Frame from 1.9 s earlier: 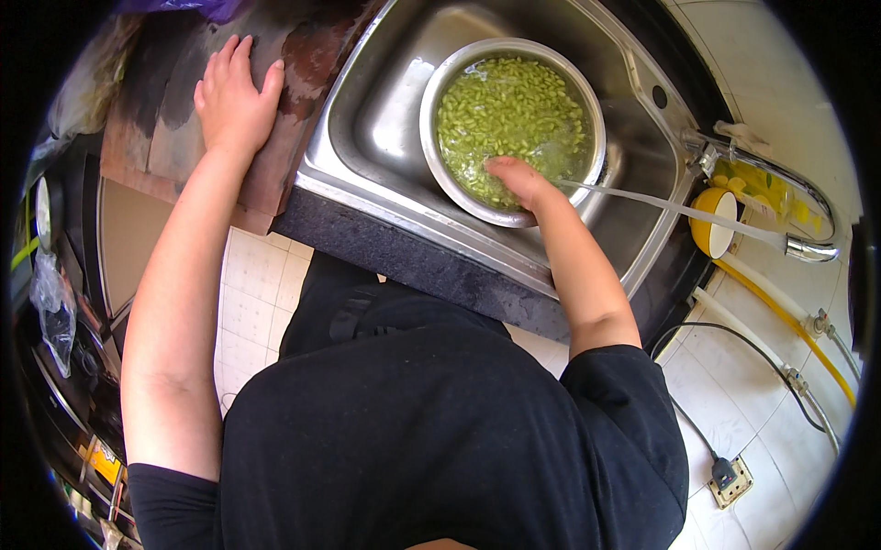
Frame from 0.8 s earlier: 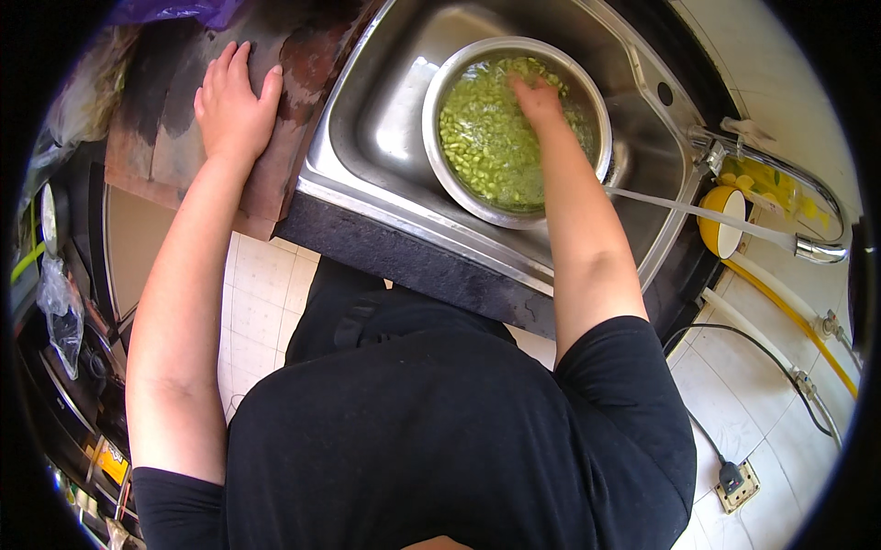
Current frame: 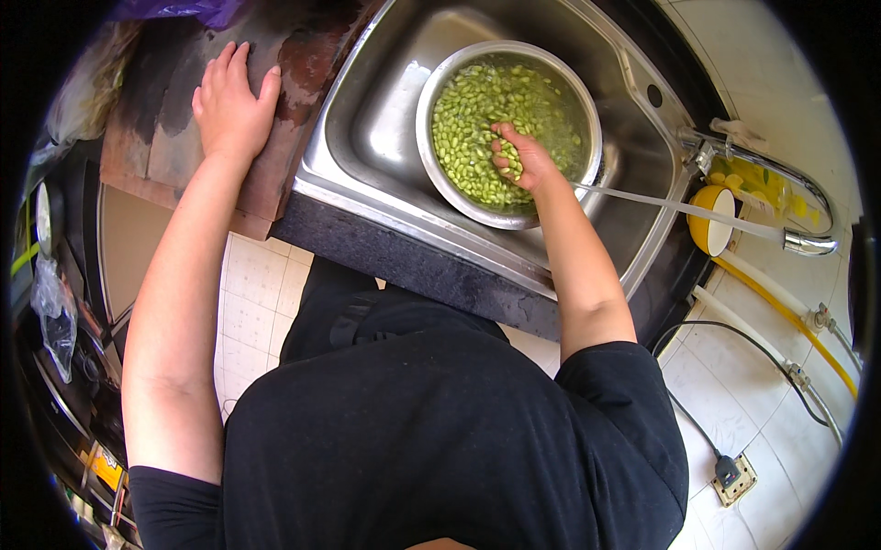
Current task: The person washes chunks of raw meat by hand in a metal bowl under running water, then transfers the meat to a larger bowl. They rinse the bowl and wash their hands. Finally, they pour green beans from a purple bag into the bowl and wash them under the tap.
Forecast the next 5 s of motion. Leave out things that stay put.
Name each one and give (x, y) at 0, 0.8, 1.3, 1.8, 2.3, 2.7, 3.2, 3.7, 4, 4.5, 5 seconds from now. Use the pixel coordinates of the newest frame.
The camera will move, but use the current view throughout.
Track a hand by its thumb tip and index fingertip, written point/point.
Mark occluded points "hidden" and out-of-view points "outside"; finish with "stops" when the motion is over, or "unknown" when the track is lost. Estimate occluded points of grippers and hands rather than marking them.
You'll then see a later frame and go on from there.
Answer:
green beans: (496, 131) (504, 137) (504, 136) (498, 132) (506, 128) (518, 136) (533, 140) (543, 141) (512, 134) (499, 133) (492, 131)
right hand: (504, 125)/(494, 130) (542, 134)/(528, 124) (549, 155)/(536, 150) (537, 112)/(538, 109) (533, 103)/(507, 94) (570, 126)/(540, 107) (585, 140)/(559, 111) (584, 150)/(563, 125) (532, 156)/(527, 143) (551, 170)/(544, 164) (491, 120)/(491, 115)

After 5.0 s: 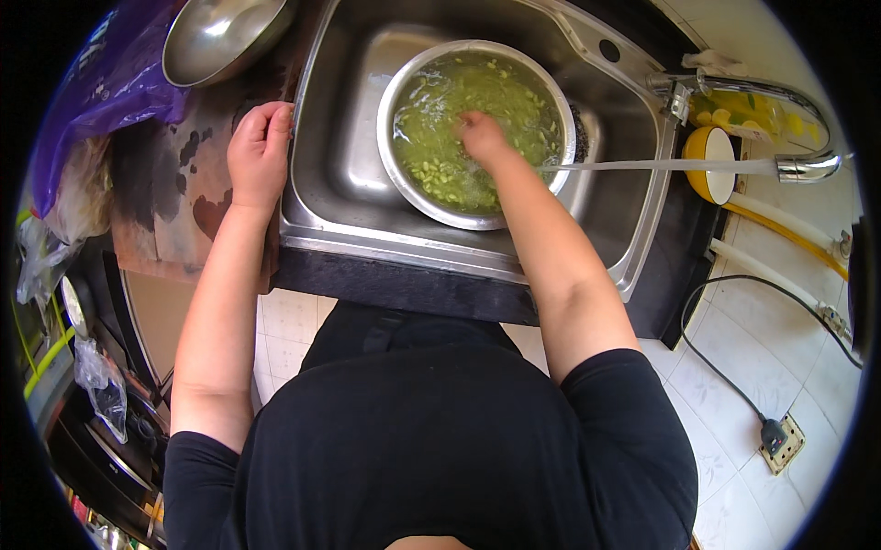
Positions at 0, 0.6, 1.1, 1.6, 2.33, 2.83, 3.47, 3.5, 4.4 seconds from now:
green beans: (465, 133) (467, 135) (470, 131) (463, 129) (491, 113) (475, 132) (475, 132) (475, 132) (467, 134)
left hand: (286, 110)/(290, 108) (286, 109)/(292, 104) (292, 110)/(297, 105) (291, 114)/(301, 103) (498, 155)/(498, 143) (265, 115)/(275, 107) stops
right hand: (458, 124)/(458, 118) (510, 127)/(487, 129) (435, 115)/(426, 119) (487, 105)/(455, 98) (539, 130)/(499, 120) (673, 127)/(659, 121) (685, 82)/(683, 72) (667, 82)/(666, 72) (500, 121)/(495, 120)

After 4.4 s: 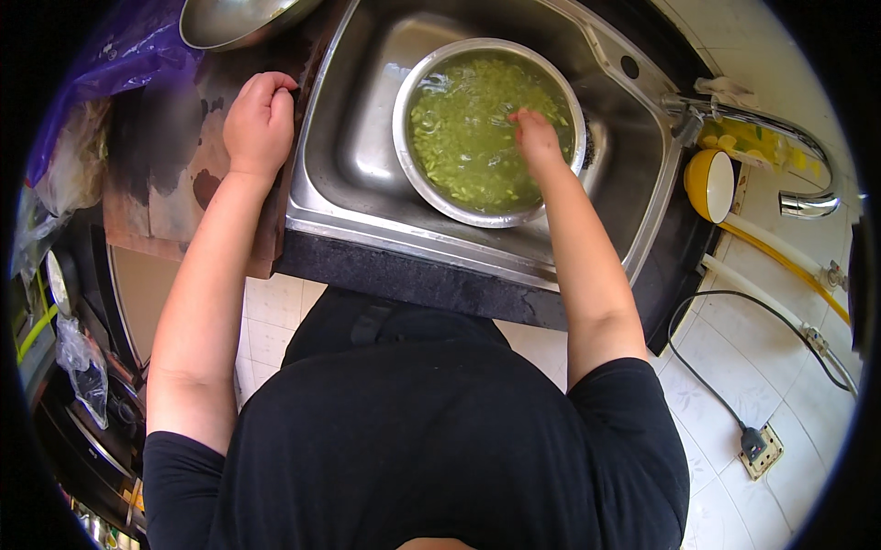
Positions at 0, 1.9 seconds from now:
right hand: (513, 122)/(507, 120) (460, 132)/(465, 129)

